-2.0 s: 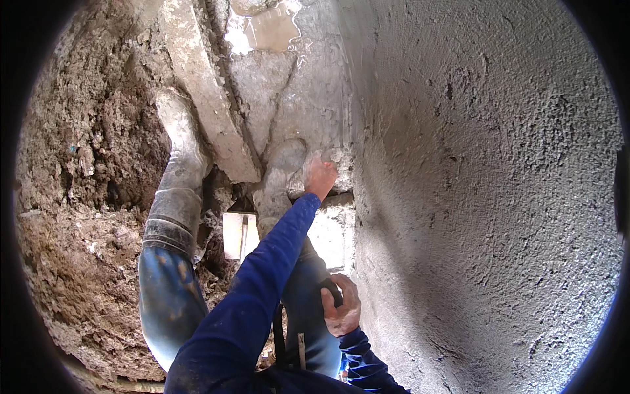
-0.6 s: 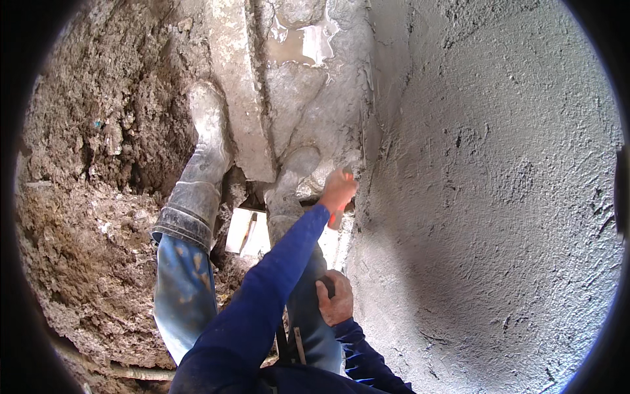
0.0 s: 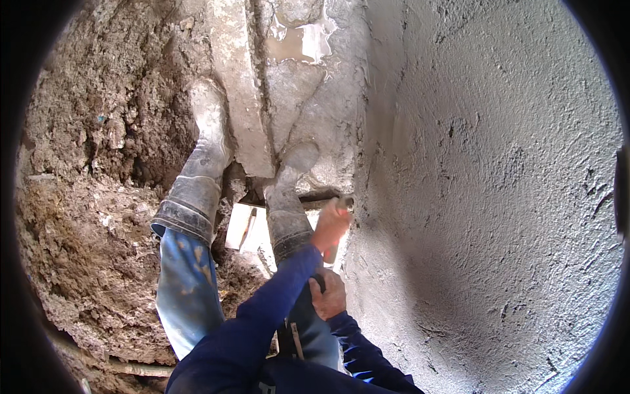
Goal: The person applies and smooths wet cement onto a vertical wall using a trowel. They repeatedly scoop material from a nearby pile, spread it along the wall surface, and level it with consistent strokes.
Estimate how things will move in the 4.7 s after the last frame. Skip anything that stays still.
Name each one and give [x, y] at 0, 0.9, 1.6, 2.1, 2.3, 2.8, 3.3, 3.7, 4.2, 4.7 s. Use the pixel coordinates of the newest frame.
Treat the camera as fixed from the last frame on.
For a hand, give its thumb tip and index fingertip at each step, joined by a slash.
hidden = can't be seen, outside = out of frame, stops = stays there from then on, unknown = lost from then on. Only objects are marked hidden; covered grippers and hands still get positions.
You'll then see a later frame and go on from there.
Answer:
pointed trowel with orange handle: [350, 194] [372, 195] [344, 160] [360, 194] [370, 212] [209, 108] hidden outside [405, 190] [385, 257]
left hand: [352, 216]/[348, 214] [364, 222]/[360, 213] [340, 174]/[337, 171] [356, 216]/[355, 211] [351, 238]/[351, 231] [162, 207]/[138, 160] [64, 255]/[60, 210] outside [371, 206]/[397, 121] [367, 280]/[381, 237]
right hand: [313, 282]/[320, 272] [312, 283]/[317, 275] [320, 283]/[325, 275] [315, 281]/[320, 273] [305, 281]/[307, 274] [290, 310]/[296, 289] [344, 312]/[356, 285] [363, 339]/[369, 307] [260, 307]/[254, 287] [212, 318]/[202, 298]

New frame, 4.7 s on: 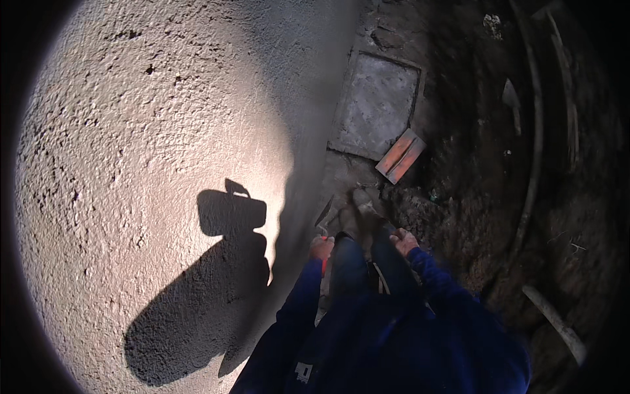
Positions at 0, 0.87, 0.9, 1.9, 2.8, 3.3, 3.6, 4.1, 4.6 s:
pointed trowel with orange handle: [323, 221] [324, 204] [323, 204] [323, 189] [316, 193] [313, 191] [313, 197] [314, 191] [312, 204]
left hand: [331, 237]/[325, 242] [332, 211]/[325, 213] [331, 211]/[323, 211] [332, 204]/[323, 205] [331, 200]/[322, 202] [327, 198]/[323, 202] [323, 207]/[320, 211] [325, 201]/[325, 204] [324, 215]/[320, 219]
right hand: [390, 238]/[394, 235] [385, 220]/[387, 216] [388, 216]/[390, 211] [419, 195]/[423, 187] [419, 191]/[422, 183] [413, 188]/[415, 180] [412, 189]/[414, 181] stops

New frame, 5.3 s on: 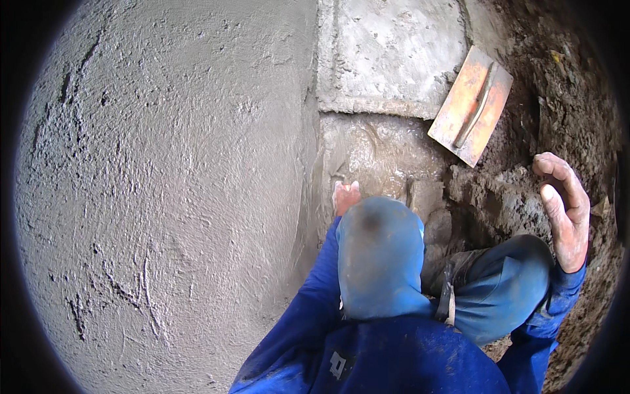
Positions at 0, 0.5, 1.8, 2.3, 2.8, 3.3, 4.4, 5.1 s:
pointed trowel with orange handle: [330, 168] [312, 175] [326, 144] [315, 157] [306, 199] [370, 147] [342, 160] [310, 143]
left hand: [356, 182]/[338, 184] [339, 185]/[329, 190] [352, 162]/[354, 170] [340, 168]/[337, 174] [342, 224]/[336, 226] [372, 189]/[363, 187] [349, 185]/[335, 186] [334, 151]/[335, 157]
right hand: [544, 192]/[541, 169] [539, 191]/[535, 164] [539, 195]/[538, 171] [539, 200]/[539, 178] [542, 206]/[542, 181] [543, 200]/[543, 180] [539, 202]/[538, 181] [535, 203]/[535, 181]

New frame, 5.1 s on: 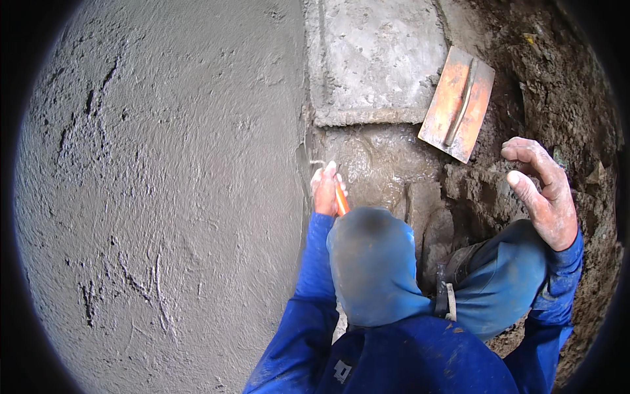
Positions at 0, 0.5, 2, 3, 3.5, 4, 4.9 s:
pointed trowel with orange handle: [308, 158] [304, 175] [329, 196] [354, 155] [358, 150] [355, 175] [421, 254]
left hand: [331, 163]/[332, 170] [333, 195]/[329, 197] [363, 226]/[357, 223] [366, 187]/[360, 184] [373, 176]/[361, 171] [377, 196]/[359, 195] [395, 343]/[370, 307]
right hand: [514, 178]/[511, 158] [513, 180]/[510, 161] [512, 181]/[510, 162] [515, 178]/[514, 159] [510, 176]/[508, 158] [503, 182]/[503, 161] [457, 246]/[465, 235]

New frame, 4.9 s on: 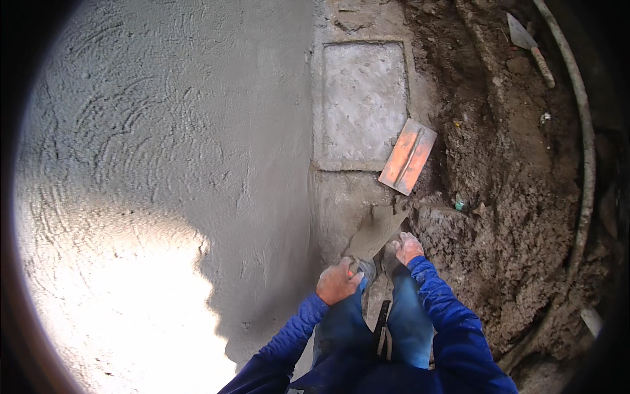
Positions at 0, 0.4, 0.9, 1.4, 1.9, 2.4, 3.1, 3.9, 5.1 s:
pointed trowel with orange handle: [369, 241] [309, 276] [286, 262] [292, 180] [323, 38] [300, 79] [319, 4] [332, 30] [326, 30]
left hand: [360, 275]/[350, 262] [323, 303]/[310, 294] [296, 295]/[288, 289] [307, 201]/[300, 204] [328, 57]/[314, 62] [312, 86]/[302, 97] outside/[317, 13] [340, 33]/[331, 38] [336, 32]/[329, 37]
right hand: [395, 242]/[401, 237] [429, 297]/[433, 298] [428, 290]/[428, 290] [493, 267]/[491, 268] [488, 120]/[487, 127] [449, 15]/[453, 22] outside outside outside

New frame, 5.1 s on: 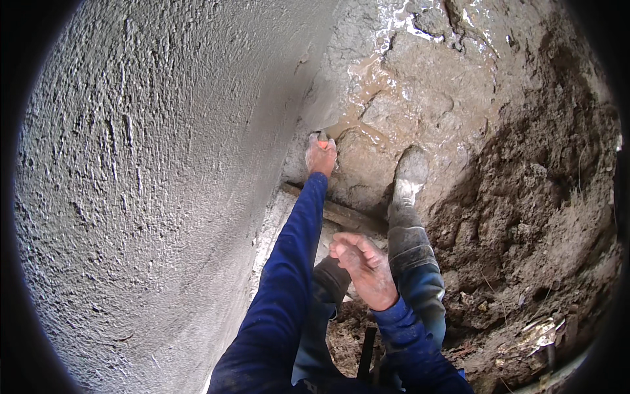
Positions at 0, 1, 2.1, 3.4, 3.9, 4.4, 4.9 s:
pointed trowel with orange handle: [320, 117] [296, 362] [301, 370] [255, 261] [255, 257] [252, 256] [247, 268]
left hand: [332, 140]/[318, 136] [295, 380]/[275, 369] [303, 373]/[305, 372] [265, 260]/[271, 260] [263, 255]/[268, 255] [259, 258]/[265, 249] [258, 269]/[260, 264]
right hand: [339, 251]/[336, 240] [389, 268]/[390, 261] [260, 348]/[263, 333] unknown

